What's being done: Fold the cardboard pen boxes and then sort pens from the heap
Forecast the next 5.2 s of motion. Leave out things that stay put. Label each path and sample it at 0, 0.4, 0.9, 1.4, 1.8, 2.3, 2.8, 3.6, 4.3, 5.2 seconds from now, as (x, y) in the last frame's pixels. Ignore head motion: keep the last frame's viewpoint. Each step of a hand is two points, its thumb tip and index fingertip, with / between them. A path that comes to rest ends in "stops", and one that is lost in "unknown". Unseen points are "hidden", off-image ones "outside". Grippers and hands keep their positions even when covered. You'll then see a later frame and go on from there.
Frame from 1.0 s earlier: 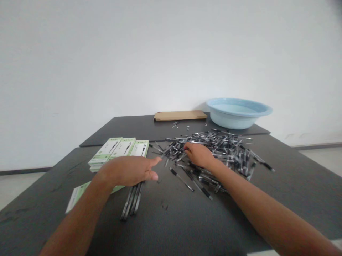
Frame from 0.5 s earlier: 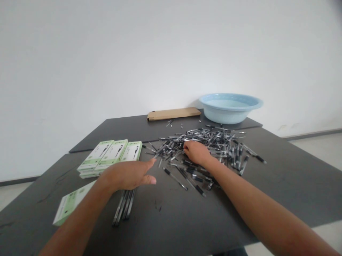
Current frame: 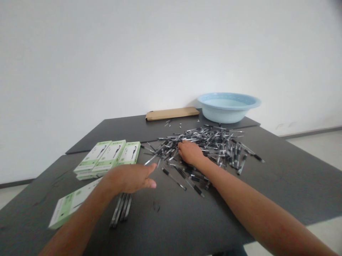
clear pen with black grip: hidden (174, 154) (168, 160) (162, 167) (155, 168) (155, 170) (152, 168) (152, 169) (146, 163) (146, 163)
thin pen ink refill: hidden hidden hidden hidden hidden hidden hidden hidden (170, 151) (185, 143)
left hand: (153, 184)/(154, 164) (155, 187)/(156, 168) (158, 182)/(157, 164) (163, 182)/(168, 165) (151, 181)/(154, 160) (151, 183)/(156, 163) (147, 182)/(153, 167) (147, 183)/(149, 179) (144, 178)/(137, 181) (143, 177)/(136, 182)
right hand: (180, 149)/(180, 150) (179, 150)/(179, 152) (166, 161)/(169, 158) (158, 174)/(160, 168) (165, 159)/(170, 173) (163, 162)/(172, 175) (163, 170)/(162, 161) (165, 167)/(161, 158) (174, 148)/(174, 151) (186, 138)/(186, 144)

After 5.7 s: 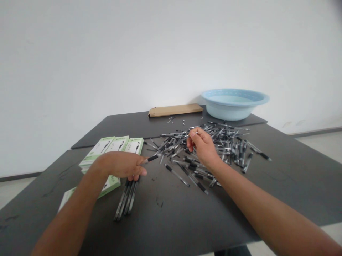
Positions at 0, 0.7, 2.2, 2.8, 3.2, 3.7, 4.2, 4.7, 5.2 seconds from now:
clear pen with black grip: (150, 159) (148, 158) (154, 164) (154, 165) (155, 166) stops
thin pen ink refill: (191, 137) (195, 138) (168, 158) (167, 160) hidden hidden hidden hidden hidden
left hand: (148, 173)/(139, 177) (147, 173)/(137, 177) (151, 179)/(143, 182) stops
right hand: (191, 133)/(191, 139) (193, 135)/(193, 140) (168, 160)/(162, 157) (168, 162)/(166, 159) (168, 162)/(167, 163) (169, 163)/(170, 165) (168, 166)/(166, 158) (169, 167)/(167, 163) (167, 167)/(167, 164)

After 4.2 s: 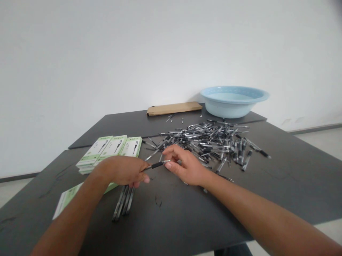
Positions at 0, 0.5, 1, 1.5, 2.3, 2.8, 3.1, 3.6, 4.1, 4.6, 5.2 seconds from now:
left hand: (150, 181)/(142, 184) (150, 182)/(141, 185) (148, 181)/(141, 185) (147, 184)/(143, 187) (144, 180)/(145, 177) (143, 177)/(146, 172) (144, 177)/(147, 174) (142, 176)/(138, 180) (146, 178)/(140, 182) (147, 179)/(139, 184) (148, 179)/(142, 183)
right hand: (166, 166)/(164, 158) (167, 167)/(165, 162) (165, 167)/(165, 164) (165, 169)/(166, 169) (187, 119)/(188, 118) unknown

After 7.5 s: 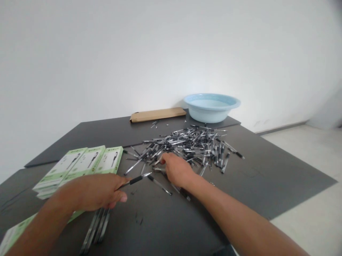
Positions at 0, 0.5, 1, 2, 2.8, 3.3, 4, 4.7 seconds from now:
clear pen with black grip: hidden hidden hidden (136, 185) (133, 180) (135, 178) (136, 180) (138, 184)
small silver pen tip: hidden hidden hidden (154, 178) (150, 172) (150, 171) hidden hidden
clear pen cap with black clip: hidden hidden hidden hidden (189, 140) (155, 165) (157, 170) (153, 176)
right hand: (170, 167)/(163, 164) (185, 143)/(182, 142) (185, 142)/(189, 141) (191, 133)/(192, 137) (188, 137)/(189, 134) (160, 164)/(155, 163) (155, 175)/(152, 173) (151, 182)/(146, 180)

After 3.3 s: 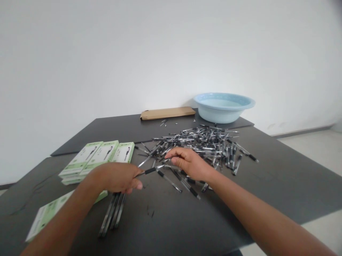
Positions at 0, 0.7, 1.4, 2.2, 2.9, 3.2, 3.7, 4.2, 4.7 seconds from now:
clear pen with black grip: (147, 171) (149, 174) (150, 177) (153, 185) (151, 180) (156, 176) (161, 171) (167, 179) (161, 187)
clear pen cap with black clip: (167, 161) (168, 166) (165, 171) (169, 179) (167, 172) (171, 168) (172, 160) (168, 167) (159, 177)
left hand: (140, 186)/(133, 190) (141, 188)/(136, 192) (140, 192)/(139, 194) (145, 200)/(151, 190) (146, 195)/(150, 190) (152, 190)/(151, 195) (156, 188)/(157, 183) (155, 192)/(156, 187) (157, 195)/(152, 194)
right hand: (172, 160)/(167, 159) (167, 170)/(164, 168) (163, 176)/(159, 175) (163, 187)/(157, 176) (160, 180)/(160, 174) (164, 174)/(158, 173) (166, 165)/(161, 168) (163, 176)/(166, 181) (156, 188)/(159, 190)

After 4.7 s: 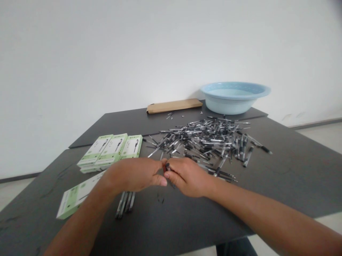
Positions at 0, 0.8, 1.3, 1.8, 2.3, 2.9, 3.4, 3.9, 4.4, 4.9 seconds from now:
clear pen with black grip: (170, 176) (169, 172) (172, 175) (189, 156) (194, 157) (194, 158) (195, 155) stops
clear pen cap with black clip: (168, 166) (167, 168) (168, 167) (188, 144) (196, 144) (197, 145) (198, 143) (195, 142) (198, 143) (192, 139)
left hand: (166, 182)/(162, 181) (165, 185)/(159, 184) (160, 188)/(161, 188) (163, 191)/(165, 179) (164, 194)/(167, 181) (163, 194)/(162, 195) (165, 195)/(163, 197) (165, 195)/(161, 198) (165, 197)/(159, 200) (163, 198)/(161, 201)
right hand: (165, 176)/(168, 179) (165, 177)/(167, 184) (169, 173)/(165, 183) (194, 136)/(176, 146) (194, 132)/(183, 146) (194, 132)/(190, 146) (195, 131)/(190, 146) (199, 128)/(186, 143) (195, 132)/(188, 144) (193, 134)/(188, 139)

